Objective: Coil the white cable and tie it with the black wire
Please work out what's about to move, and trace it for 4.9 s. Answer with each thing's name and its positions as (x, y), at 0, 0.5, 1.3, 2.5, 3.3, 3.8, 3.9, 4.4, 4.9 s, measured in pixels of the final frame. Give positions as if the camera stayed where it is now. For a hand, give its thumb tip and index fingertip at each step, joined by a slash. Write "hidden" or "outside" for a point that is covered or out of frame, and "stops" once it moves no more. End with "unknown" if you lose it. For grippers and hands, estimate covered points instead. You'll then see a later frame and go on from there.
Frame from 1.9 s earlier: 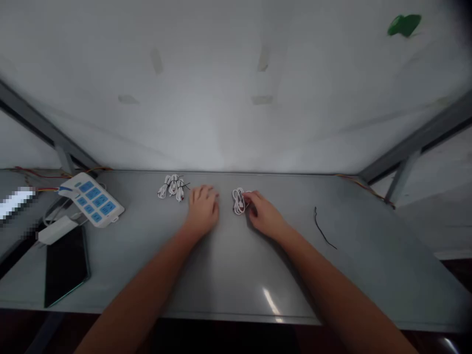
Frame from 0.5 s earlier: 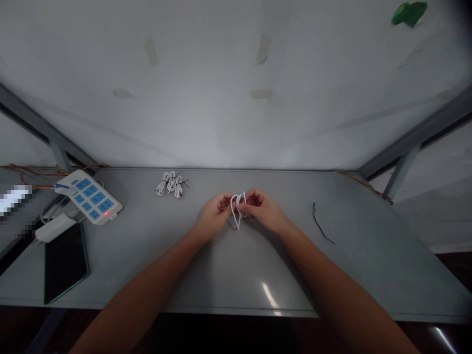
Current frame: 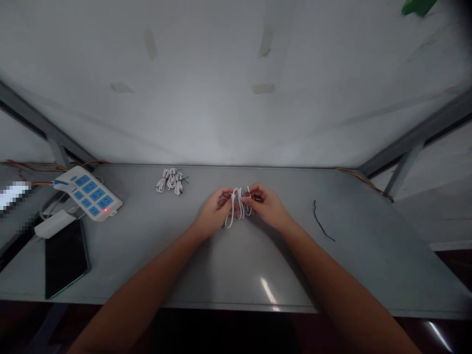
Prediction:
white cable: (237, 205) (237, 201) (236, 197) (237, 200) (232, 194) (233, 193) (233, 193) (235, 198) (236, 217)
right hand: (242, 198)/(247, 196) (251, 190)/(255, 189) (303, 172)/(308, 174) (250, 196)/(247, 197) (247, 198)/(248, 197) (248, 198)/(247, 197) (248, 198)/(247, 197) (264, 184)/(267, 185) (241, 216)/(238, 203)

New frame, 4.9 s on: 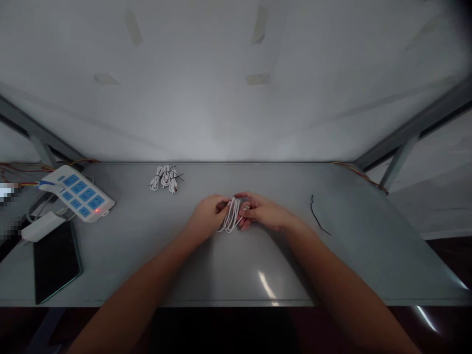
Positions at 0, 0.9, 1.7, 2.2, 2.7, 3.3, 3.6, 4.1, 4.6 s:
white cable: (232, 213) (235, 196) (237, 197) (231, 200) (232, 203) (241, 206) (242, 209) (241, 210) (236, 208)
black wire tie: (316, 218) (316, 218) (316, 218) hidden hidden (241, 215) (242, 211) (237, 205) (233, 200)
left hand: (230, 205)/(233, 203) (228, 191)/(231, 193) (229, 191)/(234, 191) (220, 192)/(226, 194) (224, 194)/(229, 197) (235, 196)/(237, 199) (237, 199)/(237, 202) (235, 200)/(233, 203) (231, 197)/(234, 196)
right hand: (237, 213)/(234, 199) (242, 187)/(242, 188) (241, 186)/(245, 191) (276, 192)/(281, 193) unknown

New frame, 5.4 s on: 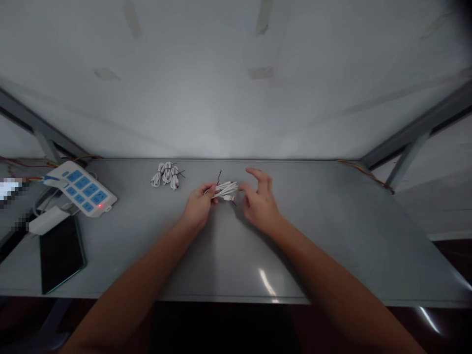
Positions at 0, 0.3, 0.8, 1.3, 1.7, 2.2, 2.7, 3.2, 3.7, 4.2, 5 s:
white cable: (225, 191) (223, 189) (225, 190) (227, 195) (228, 198) (229, 203) (230, 198) (230, 197) (231, 204) (232, 203) (238, 192)
black wire tie: (219, 184) (217, 184) (218, 185) (223, 189) (232, 192) (244, 196) (238, 197) (234, 197) (233, 205) (234, 203) hidden
left hand: (217, 186)/(219, 186) (216, 185)/(217, 186) (218, 185)/(219, 186) (221, 190)/(223, 192) (225, 194)/(229, 195) (237, 203)/(237, 199) (233, 201)/(233, 193) (234, 200)/(228, 189) (233, 205)/(235, 191) (235, 205)/(234, 189) (227, 196)/(229, 184)
right hand: (245, 197)/(236, 189) (239, 201)/(234, 201) (229, 205)/(230, 211) (225, 210)/(222, 217) (233, 199)/(228, 203) (239, 192)/(237, 197) (236, 193)/(238, 195) (238, 201)/(234, 194) (235, 204)/(229, 207) (238, 198)/(236, 204) (241, 187)/(245, 194)

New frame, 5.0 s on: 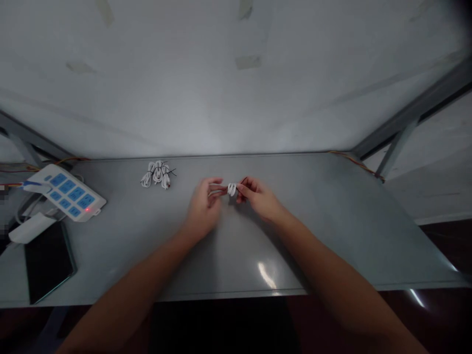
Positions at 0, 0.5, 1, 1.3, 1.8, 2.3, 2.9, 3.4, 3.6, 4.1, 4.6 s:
white cable: (232, 189) (225, 189) (231, 186) (227, 189) (232, 189) (225, 191) (228, 197) (230, 189) (229, 192) (229, 191) (230, 173)
black wire tie: hidden hidden hidden (230, 190) (233, 187) (227, 191) (233, 189) (233, 188) (234, 188) (234, 188) (231, 173)
left hand: (221, 193)/(222, 181) (228, 194)/(229, 189) (225, 194)/(235, 210) (231, 195)/(232, 194) (222, 197)/(233, 205) (233, 194)/(232, 193) (219, 192)/(229, 194) (230, 195)/(223, 177) (227, 196)/(233, 186) (215, 185)/(219, 182) (209, 186)/(211, 177)
right hand: (234, 183)/(238, 190) (234, 191)/(234, 196) (237, 187)/(237, 192) (234, 190)/(234, 194) (233, 185)/(236, 189) (233, 188)/(234, 194) (227, 190)/(232, 196) (231, 191)/(232, 195) (234, 191)/(235, 196) (234, 186)/(235, 189) (246, 186)/(247, 170)

